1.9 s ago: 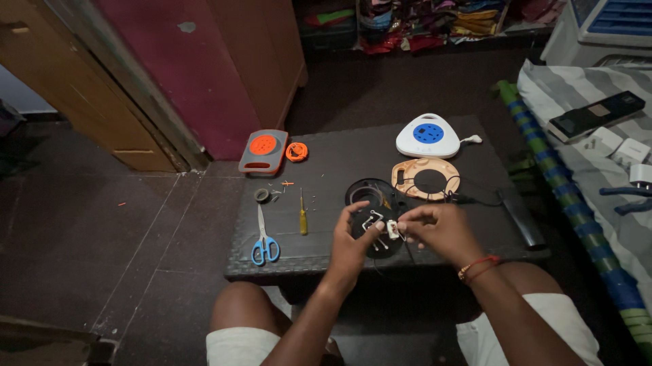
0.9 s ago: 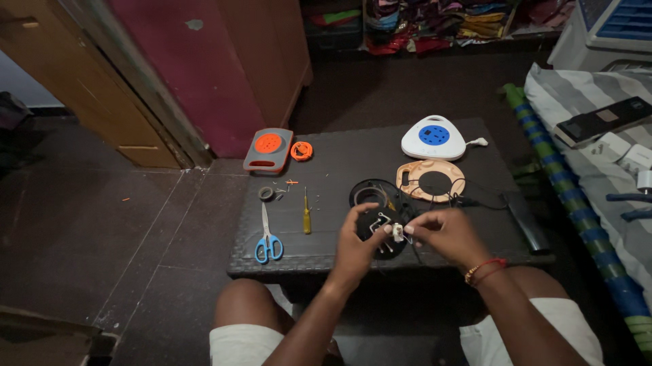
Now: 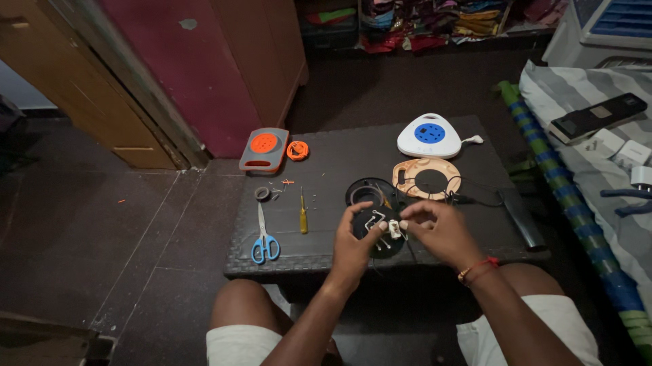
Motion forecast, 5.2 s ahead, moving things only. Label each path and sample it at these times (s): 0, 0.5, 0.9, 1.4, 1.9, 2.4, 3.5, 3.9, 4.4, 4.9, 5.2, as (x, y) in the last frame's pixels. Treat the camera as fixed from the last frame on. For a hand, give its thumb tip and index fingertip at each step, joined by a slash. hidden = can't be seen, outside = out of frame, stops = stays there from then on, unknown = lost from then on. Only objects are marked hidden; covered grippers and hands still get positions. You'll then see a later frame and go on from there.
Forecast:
black round socket plate with white switch: (379, 232) (377, 232) (379, 234) (376, 231) (379, 233) (380, 233) (381, 238) (383, 239) (385, 239) (380, 249) (373, 256)
black power cord with plug: (449, 199) (450, 200) (451, 201) (448, 200) (450, 201) (450, 200) (451, 205) (449, 205) (450, 206) (447, 211) (440, 213)
left hand: (385, 225)/(373, 206) (382, 222)/(370, 204) (382, 224)/(371, 206) (380, 222)/(369, 204) (383, 225)/(373, 207) (385, 225)/(374, 206) (383, 227)/(377, 212) (384, 228)/(380, 213) (390, 230)/(385, 213) (372, 233)/(374, 222) (365, 238)/(367, 230)
right hand: (404, 225)/(405, 219) (404, 232)/(398, 222) (399, 234)/(399, 228) (403, 224)/(404, 221) (404, 232)/(405, 228) (405, 228)/(407, 226) (401, 236)/(391, 225) (400, 233)/(398, 229) (405, 226)/(404, 225) (398, 236)/(394, 234) (397, 249)/(389, 246)

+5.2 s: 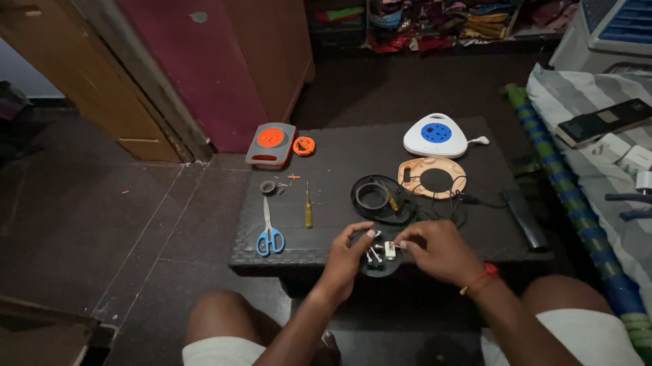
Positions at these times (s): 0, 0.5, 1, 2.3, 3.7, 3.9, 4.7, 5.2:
black round socket plate with white switch: (380, 251) (391, 255) (394, 248) (387, 236) (387, 238) stops
left hand: (373, 233)/(375, 225) (390, 238)/(389, 223) (397, 233)/(394, 219) (394, 235)/(385, 210) (392, 238)/(388, 215) stops
right hand: (405, 245)/(396, 241) (413, 248)/(410, 244) (418, 250)/(414, 245) (409, 242)/(404, 239) (405, 247)/(408, 240) (406, 241)/(408, 240) (406, 236)/(406, 231) (413, 243)/(409, 240)

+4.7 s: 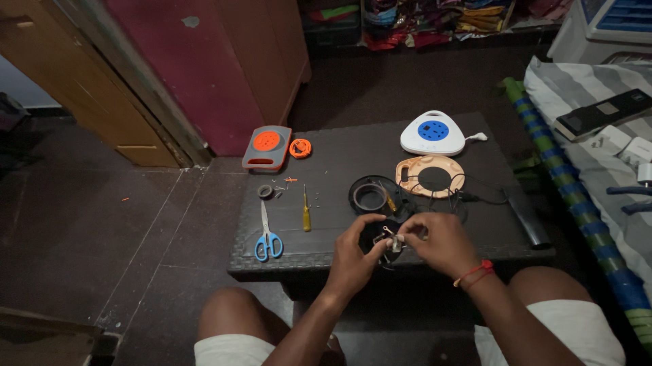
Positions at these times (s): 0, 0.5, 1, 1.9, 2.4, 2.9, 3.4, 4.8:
black round socket plate with white switch: (384, 242) (384, 243) (381, 243) (381, 242) (380, 242) (383, 253) (345, 234) (359, 215)
dark plastic spool ring: (370, 196) (370, 196) (370, 196) (370, 196) (370, 196) (370, 196) (370, 196) (406, 190)
black power cord with plug: (449, 206) (449, 207) (448, 208) (449, 209) (449, 209) (451, 208) (409, 239) (387, 233)
left hand: (391, 242)/(384, 219) (389, 243)/(383, 220) (387, 241)/(382, 219) (386, 240)/(380, 219) (384, 238)/(375, 218) (389, 247)/(384, 233) (329, 218)/(338, 214) (347, 193)/(357, 195)
right hand: (400, 237)/(400, 232) (407, 243)/(404, 241) (402, 244)/(404, 242) (407, 247)/(404, 243) (405, 244)/(403, 242) (398, 246)/(400, 244) (423, 211)/(405, 205) (412, 160)/(404, 159)

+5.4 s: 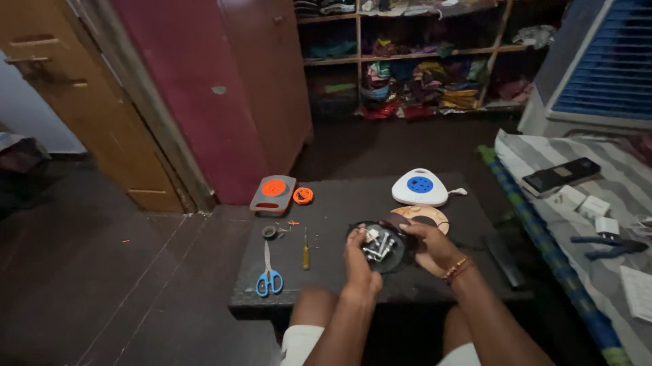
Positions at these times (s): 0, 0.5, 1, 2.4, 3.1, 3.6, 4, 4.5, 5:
black round socket plate with white switch: (379, 245) (377, 237) (373, 251) (383, 238) (378, 246) (356, 282) (352, 292) (330, 290) (333, 305)
dark plastic spool ring: (401, 234) (405, 241) (386, 240) (395, 234) (381, 247) (357, 283) (354, 293) (332, 289) (335, 306)
amber-handled screwdriver: (393, 229) (393, 229) (393, 229) (393, 229) (393, 229) (393, 229) (381, 237) (365, 241) (337, 245)
black power cord with plug: (464, 246) (449, 249) (437, 239) (442, 237) (448, 239) (438, 247) (422, 248) (395, 246) (413, 245)
left hand: (362, 232)/(365, 225) (365, 231)/(364, 228) (367, 243)/(369, 245) (369, 227)/(372, 228) (366, 234)/(367, 221) (345, 247)/(350, 271) (346, 254)/(342, 274) (327, 251)/(325, 271) (340, 266)/(330, 285)
right hand: (405, 224)/(391, 221) (388, 236)/(411, 229) (374, 232)/(388, 224) (385, 231)/(396, 213) (398, 238)/(397, 224) (370, 276)/(366, 274) (378, 247)/(381, 241) (367, 251)/(369, 248) (343, 257)/(347, 245)

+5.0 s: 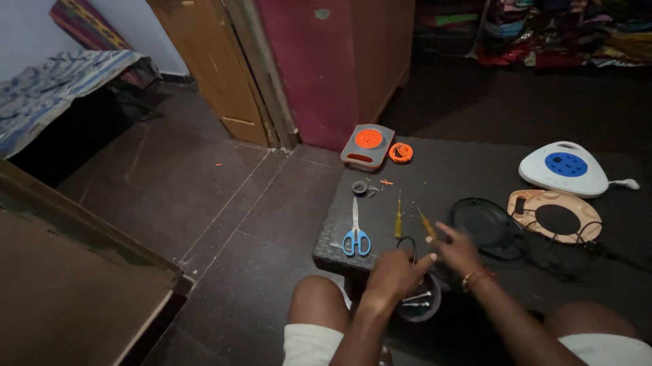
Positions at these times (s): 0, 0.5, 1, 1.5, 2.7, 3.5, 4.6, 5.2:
black round socket plate with white switch: (417, 298) (445, 306) (479, 268) (482, 248) (473, 246) (496, 281) (479, 252) (486, 267)
dark plastic spool ring: (419, 299) (446, 307) (482, 268) (485, 249) (475, 246) (498, 282) (483, 253) (489, 268)
amber-handled screwdriver: (426, 224) (449, 217) stops
black power cord with plug: (550, 259) (564, 260) (600, 269) (588, 266) (596, 268) (602, 268) stops
left hand: (435, 256)/(415, 272) (479, 276)/(462, 277) (482, 219)/(487, 242) (441, 216)/(468, 224) (447, 219)/(470, 229) (492, 230)/(487, 253) (437, 213)/(464, 240) (477, 217)/(478, 235)
right hand: (430, 237)/(435, 224) (456, 248)/(454, 250) (509, 261)/(497, 237) (505, 269)/(512, 226) (500, 263)/(500, 233) (502, 274)/(495, 245) (494, 269)/(512, 240) (495, 277)/(493, 232)

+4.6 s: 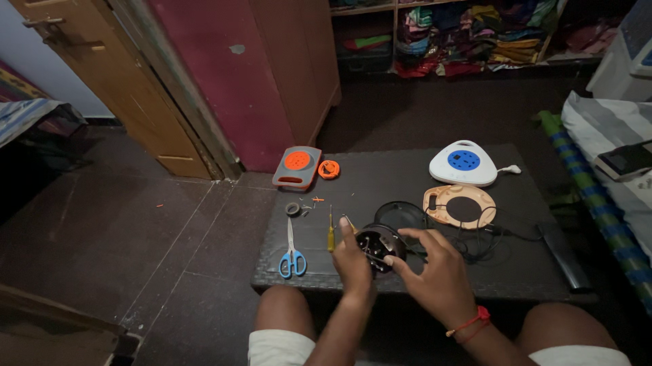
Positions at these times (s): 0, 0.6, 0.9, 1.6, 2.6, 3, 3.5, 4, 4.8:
black round socket plate with white switch: (378, 250) (383, 263) (383, 264) (379, 265) (379, 264) (377, 257) (402, 231) (387, 257) (370, 257)
dark plastic spool ring: (381, 250) (387, 263) (385, 264) (382, 264) (381, 263) (379, 257) (404, 230) (391, 257) (374, 256)
black power cord with plug: (471, 244) (469, 243) (469, 245) (472, 245) (472, 244) (476, 242) (480, 240) (471, 242) (466, 268)
left hand: (340, 221)/(369, 241) (368, 219)/(376, 235) (368, 217)/(373, 239) (351, 225)/(367, 244) (356, 222)/(362, 246) (345, 225)/(365, 234) (379, 235)/(381, 217) (383, 224)/(388, 236) (342, 234)/(377, 235)
right hand: (388, 263)/(400, 233) (391, 270)/(385, 230) (388, 266)/(385, 239) (404, 259)/(382, 241) (403, 261)/(384, 242) (386, 277)/(383, 231) (418, 239)/(414, 217) (394, 265)/(392, 229) (382, 277)/(387, 229)

